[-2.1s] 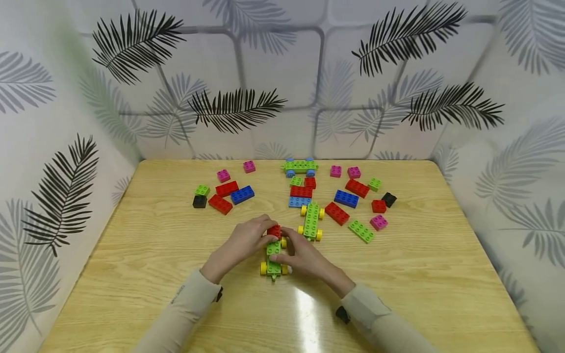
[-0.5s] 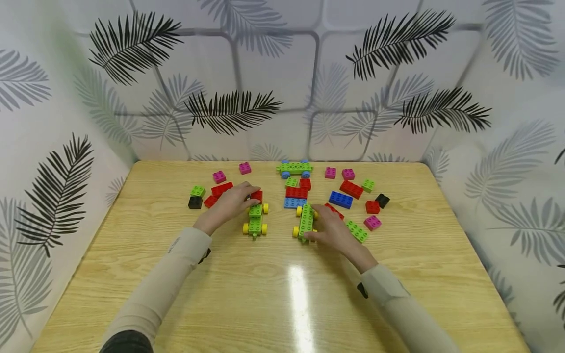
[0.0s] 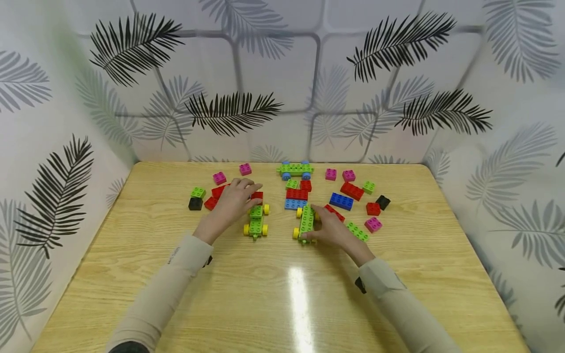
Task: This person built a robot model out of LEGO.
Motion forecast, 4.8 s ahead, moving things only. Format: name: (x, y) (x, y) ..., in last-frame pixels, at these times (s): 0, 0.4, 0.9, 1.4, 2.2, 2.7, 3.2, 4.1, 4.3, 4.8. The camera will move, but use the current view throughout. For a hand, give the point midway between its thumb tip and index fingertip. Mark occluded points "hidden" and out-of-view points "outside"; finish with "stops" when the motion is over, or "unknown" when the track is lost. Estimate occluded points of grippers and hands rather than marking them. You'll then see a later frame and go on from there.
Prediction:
green car base with yellow wheels: (306, 223) (306, 227) (306, 234) (305, 241) (306, 249) (306, 249) stops
small pink square brick: (373, 225) (373, 225) (373, 225) (373, 225) (373, 225) (373, 225) (373, 225) (373, 223) (373, 222) (347, 222)
left hand: (266, 192) (287, 210) (300, 232) (303, 236) (304, 242) stops

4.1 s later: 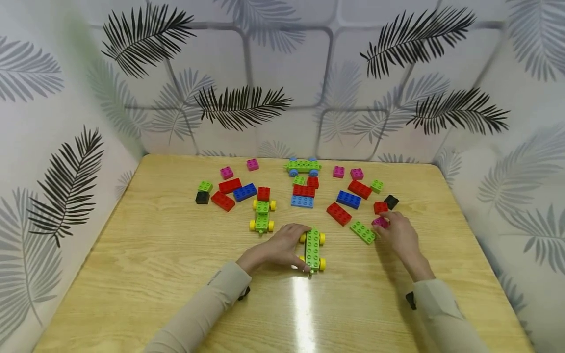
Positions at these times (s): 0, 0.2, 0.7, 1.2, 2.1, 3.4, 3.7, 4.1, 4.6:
small pink square brick: (380, 223) (381, 222) (354, 221) (321, 235) (313, 238) stops
right hand: (371, 218) (371, 217) (349, 217) (317, 232) (311, 234) (311, 236) (311, 235) (322, 232) (339, 226)

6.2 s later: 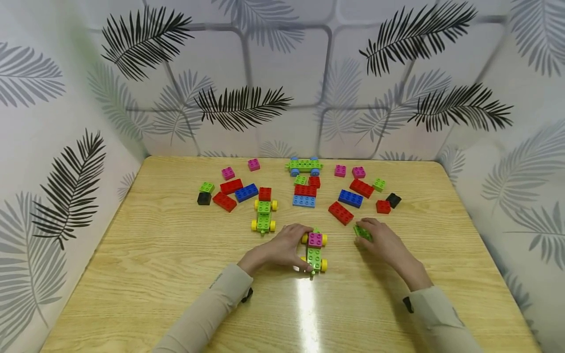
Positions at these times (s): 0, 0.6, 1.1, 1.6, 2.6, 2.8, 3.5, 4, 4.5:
long lime green plate: (363, 233) (360, 241) (345, 239) (324, 242) (317, 243) stops
right hand: (352, 227) (352, 236) (340, 234) (322, 239) (314, 238) stops

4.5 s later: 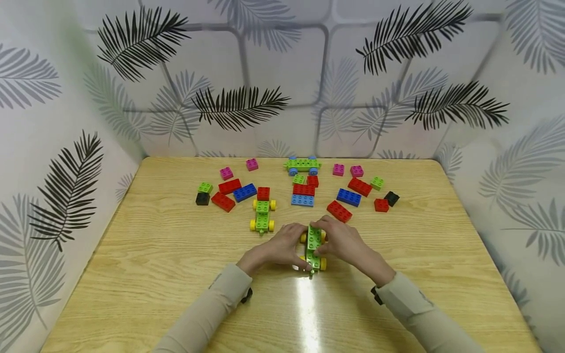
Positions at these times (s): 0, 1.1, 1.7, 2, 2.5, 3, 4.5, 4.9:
small red square brick: (381, 205) (381, 205) (381, 205) (381, 205) (380, 206) (379, 211) (319, 229) (317, 228)
right hand: (311, 235) (312, 235) (322, 223) (357, 204) (373, 203) (370, 209) (314, 227) (313, 227)

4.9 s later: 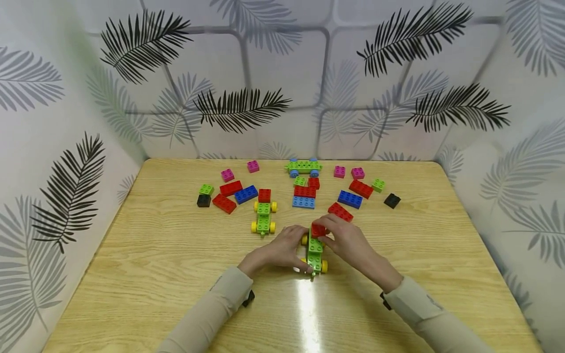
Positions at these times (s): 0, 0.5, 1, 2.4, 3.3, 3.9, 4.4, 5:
green car base with yellow wheels: (314, 259) (314, 259) (314, 259) (315, 259) (314, 258) (317, 258) (326, 256) (332, 250)
long lime green plate: (315, 244) (315, 244) (315, 244) (315, 244) (315, 244) (319, 245) (326, 242) (333, 237)
small red square brick: (319, 229) (317, 229) (316, 229) (316, 229) (316, 230) (319, 229) (325, 227) (334, 220)
right hand: (314, 229) (314, 227) (314, 226) (314, 228) (313, 227) (316, 226) (322, 224) (329, 218)

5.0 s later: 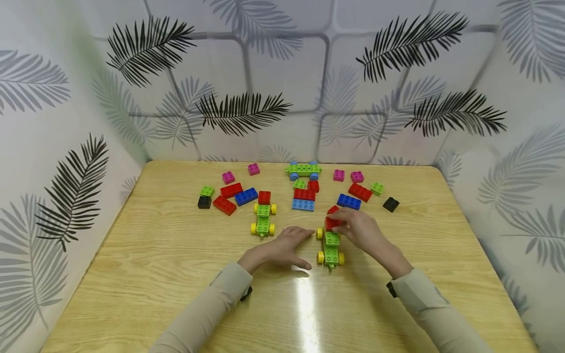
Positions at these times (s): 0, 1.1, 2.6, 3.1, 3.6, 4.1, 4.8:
green car base with yellow wheels: (331, 252) (333, 238) stops
long lime green plate: (332, 238) (335, 225) stops
small red square brick: (333, 223) (336, 210) stops
long light blue brick: (303, 205) (307, 205) (305, 228) (301, 240) (300, 244) (302, 257) (304, 261)
long red brick: (334, 211) (334, 211) (347, 213) (347, 213) (352, 219) (354, 234) (345, 237)
left hand: (312, 242) (304, 204) (300, 226) (298, 236) (297, 240) (301, 250) (304, 255)
right hand: (328, 220) (330, 207) (341, 211) (341, 211) (352, 218) (353, 231) (341, 234)

